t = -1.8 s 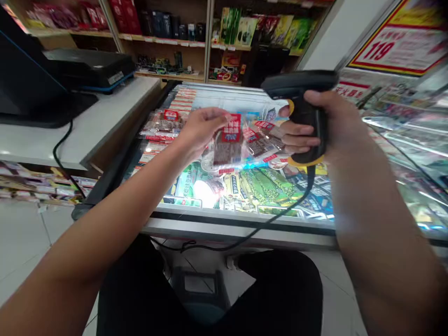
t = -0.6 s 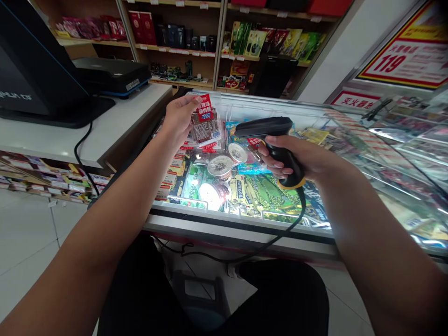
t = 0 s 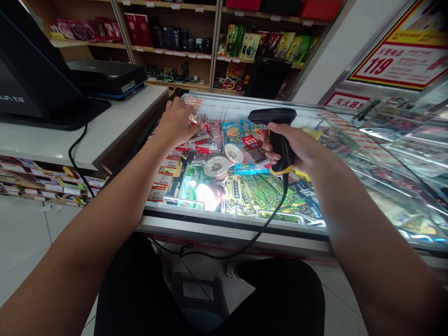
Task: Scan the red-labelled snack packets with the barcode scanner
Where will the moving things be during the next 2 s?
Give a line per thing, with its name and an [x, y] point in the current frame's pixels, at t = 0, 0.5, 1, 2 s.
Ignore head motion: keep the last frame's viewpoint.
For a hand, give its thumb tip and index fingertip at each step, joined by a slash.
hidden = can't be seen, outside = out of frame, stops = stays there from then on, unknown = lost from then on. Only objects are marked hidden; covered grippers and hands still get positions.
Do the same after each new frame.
black and yellow barcode scanner: [279, 136] [276, 149] [277, 142] [267, 148]
red-labelled snack packet: [254, 147] [254, 147] [254, 147] [214, 118]
left hand: [206, 126]/[198, 117] [198, 150]/[204, 138] [251, 191]/[251, 167] [209, 120]/[205, 110]
right hand: [263, 128]/[264, 137] [259, 146]/[270, 152] [261, 138]/[265, 137] [253, 143]/[258, 145]

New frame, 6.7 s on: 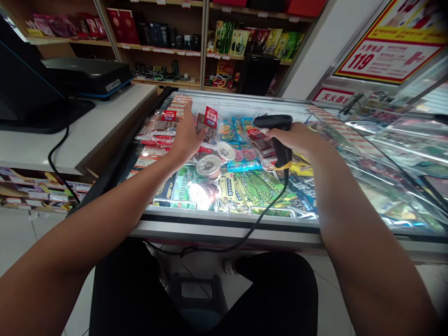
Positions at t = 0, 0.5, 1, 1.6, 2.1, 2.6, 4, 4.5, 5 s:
black and yellow barcode scanner: [279, 137] [285, 138] [268, 127] [260, 145] [278, 145] [276, 140] [254, 143] [242, 144] [243, 148]
red-labelled snack packet: [260, 142] [260, 142] [232, 125] [203, 108] [202, 124] hidden hidden hidden hidden
red-labelled snack packet: hidden hidden hidden hidden [259, 145] [259, 145] [192, 113] [199, 124] [199, 124]
left hand: [206, 130]/[199, 102] [220, 162]/[221, 153] [228, 132]/[228, 137] [200, 117]/[198, 118] [202, 128]/[191, 103] [223, 144]/[223, 137] [188, 110]/[183, 107] [195, 123]/[194, 98] [211, 109]/[190, 62]
right hand: [264, 133]/[270, 138] [268, 135]/[273, 134] [256, 125]/[248, 122] [244, 142]/[250, 145] [262, 142]/[270, 146] [262, 138]/[264, 137] [240, 143]/[248, 146] [234, 146]/[238, 134] [238, 107]/[252, 63]

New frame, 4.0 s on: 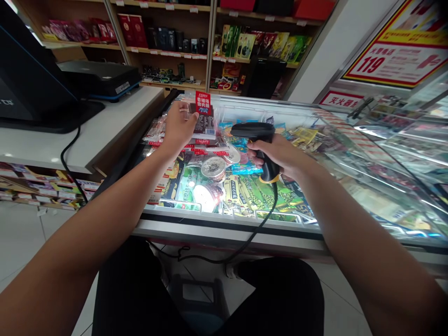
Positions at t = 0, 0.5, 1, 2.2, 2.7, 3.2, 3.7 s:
black and yellow barcode scanner: [262, 147] [249, 147] [250, 152] [250, 152] [246, 142] [192, 109] [191, 117]
red-labelled snack packet: [202, 117] [209, 128] [209, 128] [209, 128] [209, 128] [209, 128] [207, 124]
left hand: [196, 113]/[191, 110] [202, 126]/[202, 101] [219, 113]/[200, 67] [202, 81]/[200, 129] [248, 162]/[243, 166] [200, 101]/[201, 111] [199, 107]/[201, 117]
right hand: [246, 147]/[254, 150] [240, 150]/[244, 137] [246, 111]/[260, 68] [315, 79]/[281, 129] [233, 149]/[242, 152] [232, 121]/[228, 124] [220, 119]/[219, 124]

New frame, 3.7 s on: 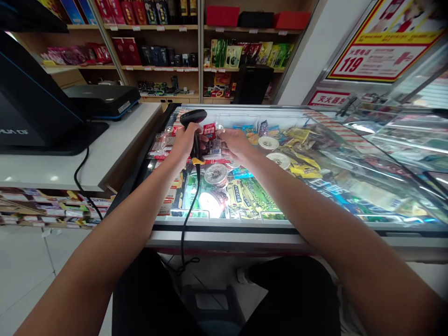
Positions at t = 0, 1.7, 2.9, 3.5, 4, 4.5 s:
black and yellow barcode scanner: [194, 133] [232, 159] [220, 156] [222, 157] [227, 155] [228, 156]
red-labelled snack packet: hidden hidden hidden [236, 155] [242, 133] [245, 130]
red-labelled snack packet: [211, 140] hidden [269, 147] [269, 147] hidden hidden
left hand: [200, 123]/[202, 131] [240, 148]/[237, 161] [229, 149]/[222, 160] [230, 149]/[228, 158] [232, 142]/[233, 153] [235, 142]/[235, 157]

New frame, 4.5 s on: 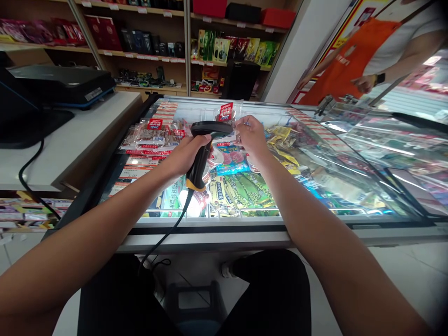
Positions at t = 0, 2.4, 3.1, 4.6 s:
black and yellow barcode scanner: [202, 149] [192, 144] [179, 141] [177, 137]
left hand: [210, 134]/[212, 151] [202, 131]/[203, 140] [192, 132]/[186, 143] [185, 123]/[186, 136]

